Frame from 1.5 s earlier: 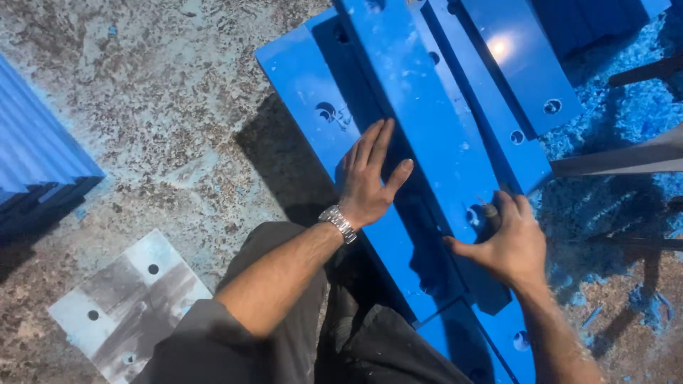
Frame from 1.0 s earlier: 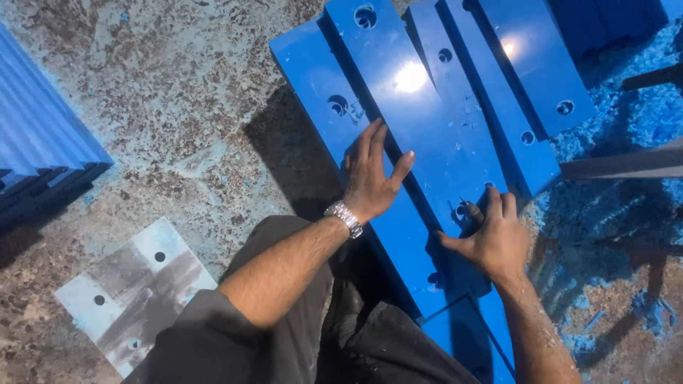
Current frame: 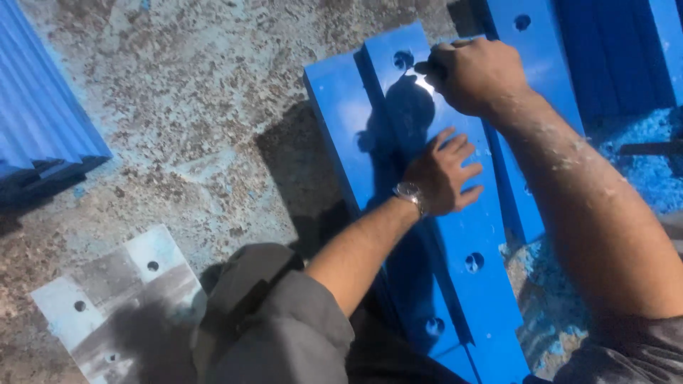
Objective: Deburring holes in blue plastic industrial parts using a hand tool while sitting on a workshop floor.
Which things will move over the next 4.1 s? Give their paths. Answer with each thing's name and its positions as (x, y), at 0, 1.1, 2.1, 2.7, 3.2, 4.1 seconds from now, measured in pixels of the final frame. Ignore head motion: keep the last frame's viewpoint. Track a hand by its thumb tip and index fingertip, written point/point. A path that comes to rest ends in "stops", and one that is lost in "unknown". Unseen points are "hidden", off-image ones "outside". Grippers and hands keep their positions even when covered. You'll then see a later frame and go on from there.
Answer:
dark hand deburring tool: (429, 69) (429, 56) (441, 71) (517, 271) (504, 273) (500, 271)
right hand: (424, 67)/(443, 59) (423, 60)/(450, 49) (430, 70)/(447, 69) (516, 286)/(523, 268) (508, 276)/(509, 264) (501, 272)/(516, 277)

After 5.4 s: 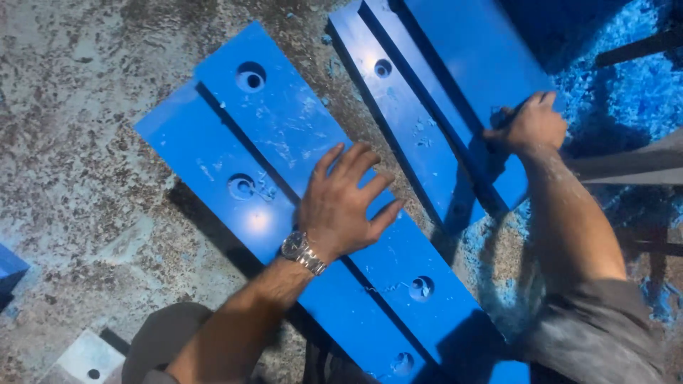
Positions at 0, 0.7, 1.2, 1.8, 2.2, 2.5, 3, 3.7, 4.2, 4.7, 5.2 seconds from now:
dark hand deburring tool: (504, 116) (529, 290) outside outside outside outside (450, 365) (452, 374) (454, 381) (373, 268) (263, 193)
blue plastic plank with holes: (478, 59) (422, 190) (318, 285) (298, 256) (290, 255) (294, 259) stops
left hand: (398, 206)/(386, 181) (419, 209)/(398, 158) (241, 217)/(157, 192) (242, 190)/(175, 182) (378, 345)/(400, 293) (356, 366)/(425, 323) (360, 362)/(424, 329) (362, 359)/(424, 326) (364, 355)/(426, 324) (371, 288)/(370, 251) (372, 284)/(372, 235)
right hand: (486, 133)/(548, 89) (497, 308)/(505, 287) outside/(446, 375) outside/(427, 362) outside/(473, 380) outside outside/(448, 363) outside outside/(466, 379) (374, 285)/(377, 256) (257, 204)/(263, 182)

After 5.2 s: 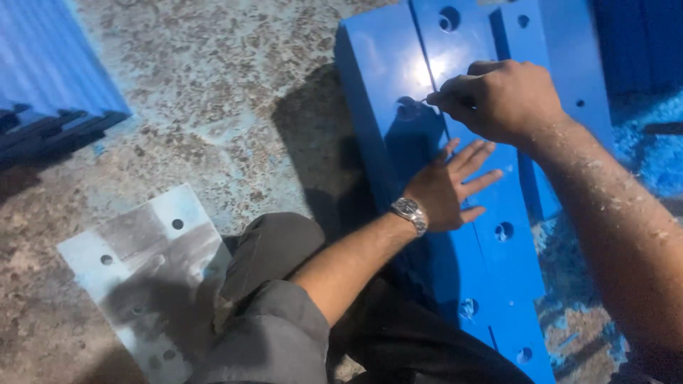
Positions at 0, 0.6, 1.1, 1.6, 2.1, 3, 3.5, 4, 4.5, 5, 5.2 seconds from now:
dark hand deburring tool: (446, 99) (431, 97) (423, 92) (414, 86) (555, 164) (587, 214) outside outside outside outside outside
blue plastic plank with holes: (530, 53) (530, 53) (530, 53) (530, 53) (552, 85) (579, 144) (590, 358) outside outside outside outside
left hand: (480, 211)/(498, 170) (476, 209)/(495, 168) (474, 208)/(476, 177) (474, 213)/(490, 171) (479, 196)/(495, 152) (493, 188)/(511, 147) (581, 365)/(565, 358) outside outside (487, 379)/(556, 353) (490, 362)/(558, 339)
right hand: (440, 106)/(445, 91) (429, 98)/(458, 106) (401, 112)/(405, 112) (415, 84)/(439, 71) (538, 171)/(562, 167) (564, 219)/(568, 226) outside outside outside outside outside

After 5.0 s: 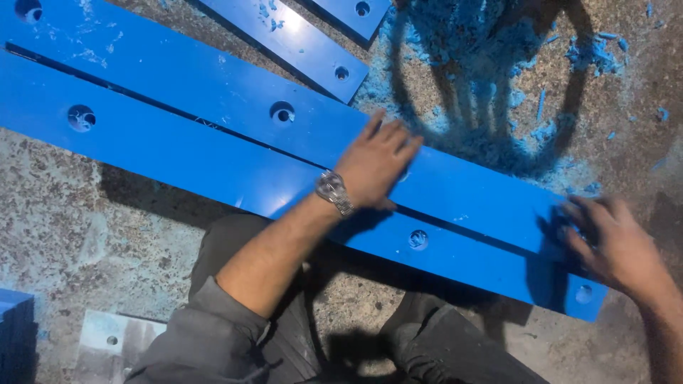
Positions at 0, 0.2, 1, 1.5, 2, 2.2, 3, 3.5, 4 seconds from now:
dark hand deburring tool: (576, 222) (498, 201) (421, 140) (429, 146) (437, 152) (544, 167) (611, 207) (581, 230) (614, 210)
blue plastic plank with holes: (486, 201) (498, 182) stops
left hand: (388, 213)/(419, 138) (378, 199)/(408, 126) (380, 182)/(399, 111) (380, 178)/(400, 109) (384, 181)/(403, 109) (389, 180)/(413, 101) (518, 229)/(560, 168) stops
right hand: (563, 238)/(574, 198) (491, 214)/(488, 185) (432, 142)/(433, 136) (405, 174)/(410, 173) (436, 149)/(456, 145) (540, 177)/(546, 173) (614, 220)/(606, 199) (578, 230)/(596, 251) (591, 211)/(621, 219)

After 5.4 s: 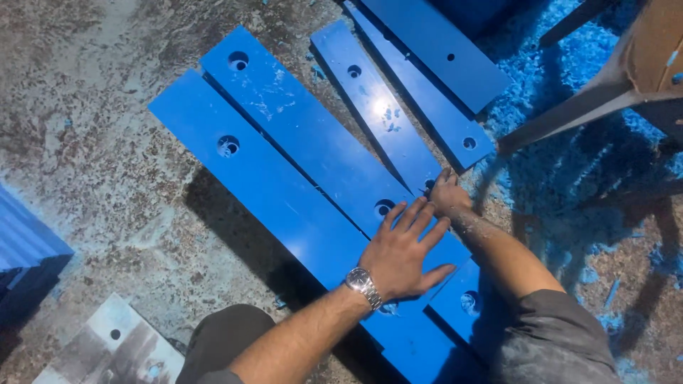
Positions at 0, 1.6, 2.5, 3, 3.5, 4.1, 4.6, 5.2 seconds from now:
dark hand deburring tool: (432, 189) hidden outside outside outside outside outside outside
blue plastic plank with holes: (384, 117) outside outside outside stops
left hand: (451, 270)/(445, 221) outside outside (420, 383)/(479, 338) (413, 378)/(470, 337) outside/(474, 353) outside/(463, 360) outside
right hand: (426, 200)/(448, 169) outside outside outside/(485, 383) outside outside outside outside

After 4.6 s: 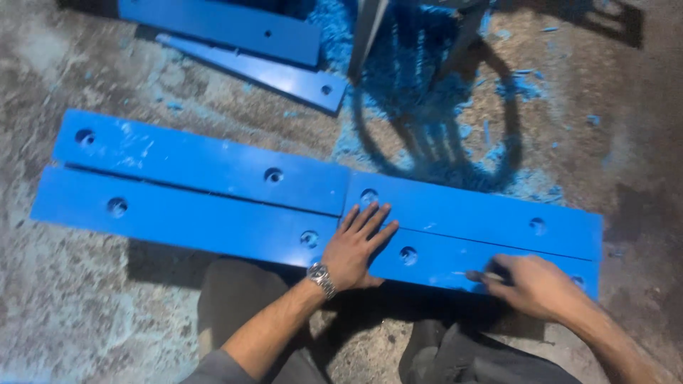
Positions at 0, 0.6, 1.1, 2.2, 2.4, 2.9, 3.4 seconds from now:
dark hand deburring tool: (488, 276) (594, 279) (584, 257) (558, 245) (554, 243) (613, 220) (409, 135)
left hand: (381, 280)/(397, 222) (482, 276)/(509, 226) (488, 267)/(514, 214) (483, 268)/(510, 216) (482, 269)/(509, 216) (468, 254)/(470, 212) (323, 178)/(301, 142)
right hand: (487, 283)/(496, 278) (586, 282)/(588, 278) (587, 263)/(590, 263) (559, 250)/(563, 247) (556, 243)/(572, 239) (595, 222)/(602, 220) (410, 140)/(410, 131)

